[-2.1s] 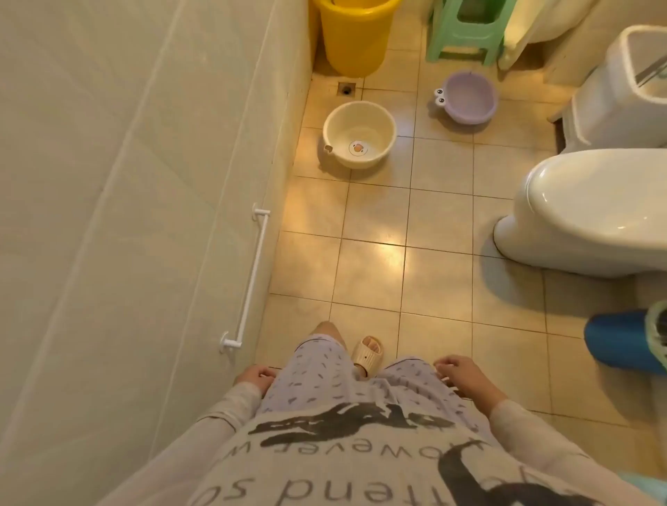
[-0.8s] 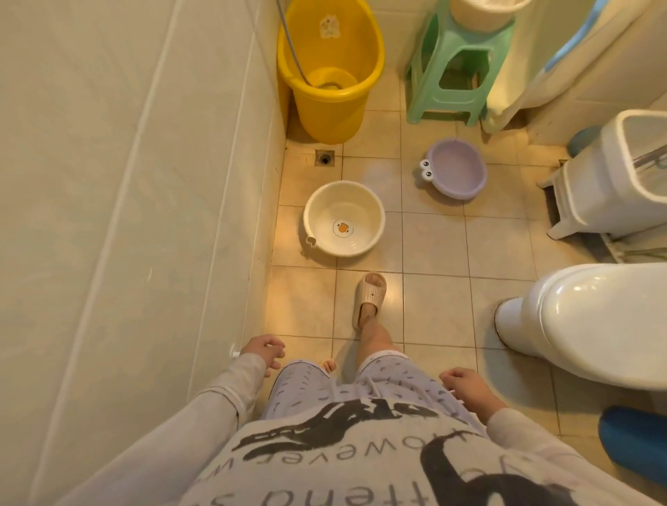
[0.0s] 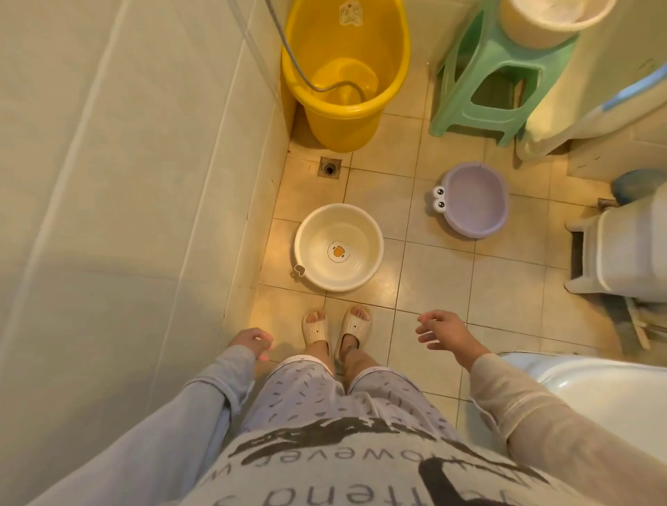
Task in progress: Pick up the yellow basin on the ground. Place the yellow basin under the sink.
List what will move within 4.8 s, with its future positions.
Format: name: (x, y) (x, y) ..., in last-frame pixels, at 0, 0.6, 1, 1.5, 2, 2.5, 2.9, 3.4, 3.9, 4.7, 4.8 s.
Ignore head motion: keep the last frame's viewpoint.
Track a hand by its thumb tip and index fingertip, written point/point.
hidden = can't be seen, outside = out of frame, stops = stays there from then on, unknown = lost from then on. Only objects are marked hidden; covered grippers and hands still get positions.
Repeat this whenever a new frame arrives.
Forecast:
pale yellow basin with duck print: (339, 247) (339, 247) (339, 244) (340, 256) (343, 273) (371, 277) (404, 301) (413, 445) outside outside outside
left hand: (262, 345)/(269, 346) (294, 276)/(298, 278) (305, 263)/(300, 263) (300, 269)/(295, 265) (278, 286)/(273, 276) (289, 269)/(287, 252) (338, 243)/(345, 228) (416, 349)/(431, 339) outside outside outside
right hand: (423, 319)/(418, 323) (401, 289)/(396, 291) (380, 265)/(390, 259) (380, 267)/(385, 259) (404, 289)/(407, 277) (441, 322)/(450, 300) (454, 386)/(474, 372) outside outside outside outside

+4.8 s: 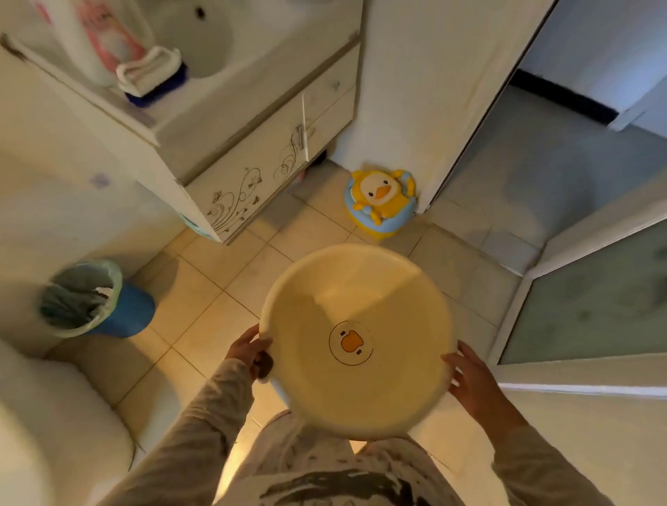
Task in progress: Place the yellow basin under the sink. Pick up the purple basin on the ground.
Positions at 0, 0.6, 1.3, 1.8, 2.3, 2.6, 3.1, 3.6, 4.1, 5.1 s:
pale yellow basin with duck print: (357, 341) (362, 238) (357, 207) (334, 217) (327, 250) (303, 241) (275, 222) (280, 231) stops
left hand: (272, 339)/(267, 325) (294, 249)/(285, 244) (322, 244)/(310, 250) (299, 250)/(288, 256) (304, 277)/(298, 282) (285, 269)/(281, 272) (262, 248)/(262, 250) (325, 292)/(328, 289) (335, 276)/(337, 276) (459, 312)/(457, 310)
right hand: (441, 358)/(440, 338) (432, 227)/(428, 216) (400, 167)/(390, 161) (376, 183)/(368, 181) (355, 221)/(350, 220) (330, 222)/(326, 220) (301, 207)/(300, 204) (369, 215)/(366, 213) (397, 193)/(396, 197) (309, 251)/(307, 258)

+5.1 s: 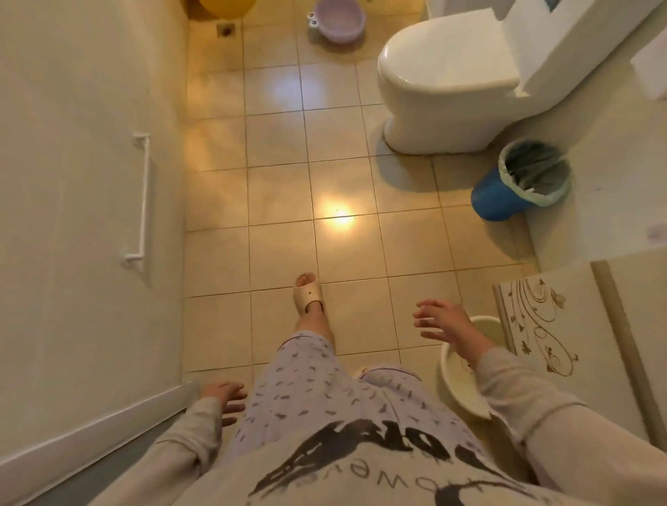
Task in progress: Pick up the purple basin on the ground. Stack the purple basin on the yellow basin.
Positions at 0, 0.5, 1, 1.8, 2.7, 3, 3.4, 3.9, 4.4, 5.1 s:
purple basin with cartoon eyes: (339, 19) (339, 19) (339, 19) (339, 19) (339, 19) (339, 19) (339, 19) (341, 17) (338, 15) outside
left hand: (241, 386)/(244, 391) (220, 211)/(226, 219) (230, 129)/(234, 132) (222, 5)/(225, 10) outside outside outside (316, 1)/(311, 5) outside outside
right hand: (421, 311)/(416, 306) (391, 250)/(389, 253) (373, 146)/(370, 150) (347, 3)/(346, 6) outside outside outside (359, 27)/(366, 35) (356, 18)/(360, 23) outside

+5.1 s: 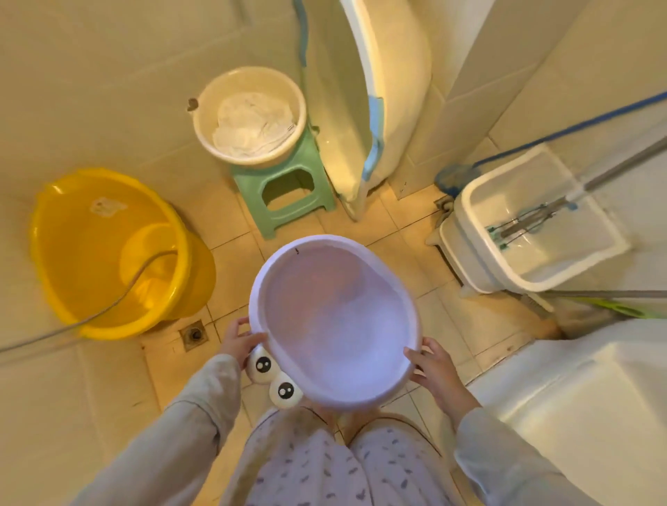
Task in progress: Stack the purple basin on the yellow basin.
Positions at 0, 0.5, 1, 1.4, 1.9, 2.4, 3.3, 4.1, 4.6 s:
purple basin with cartoon eyes: (333, 321) (368, 334) (381, 475) outside outside outside outside outside outside
left hand: (266, 336)/(256, 320) (294, 310)/(290, 302) (379, 394)/(377, 389) outside outside outside outside outside outside
right hand: (403, 350)/(407, 344) (429, 399)/(434, 391) outside outside outside outside outside outside outside

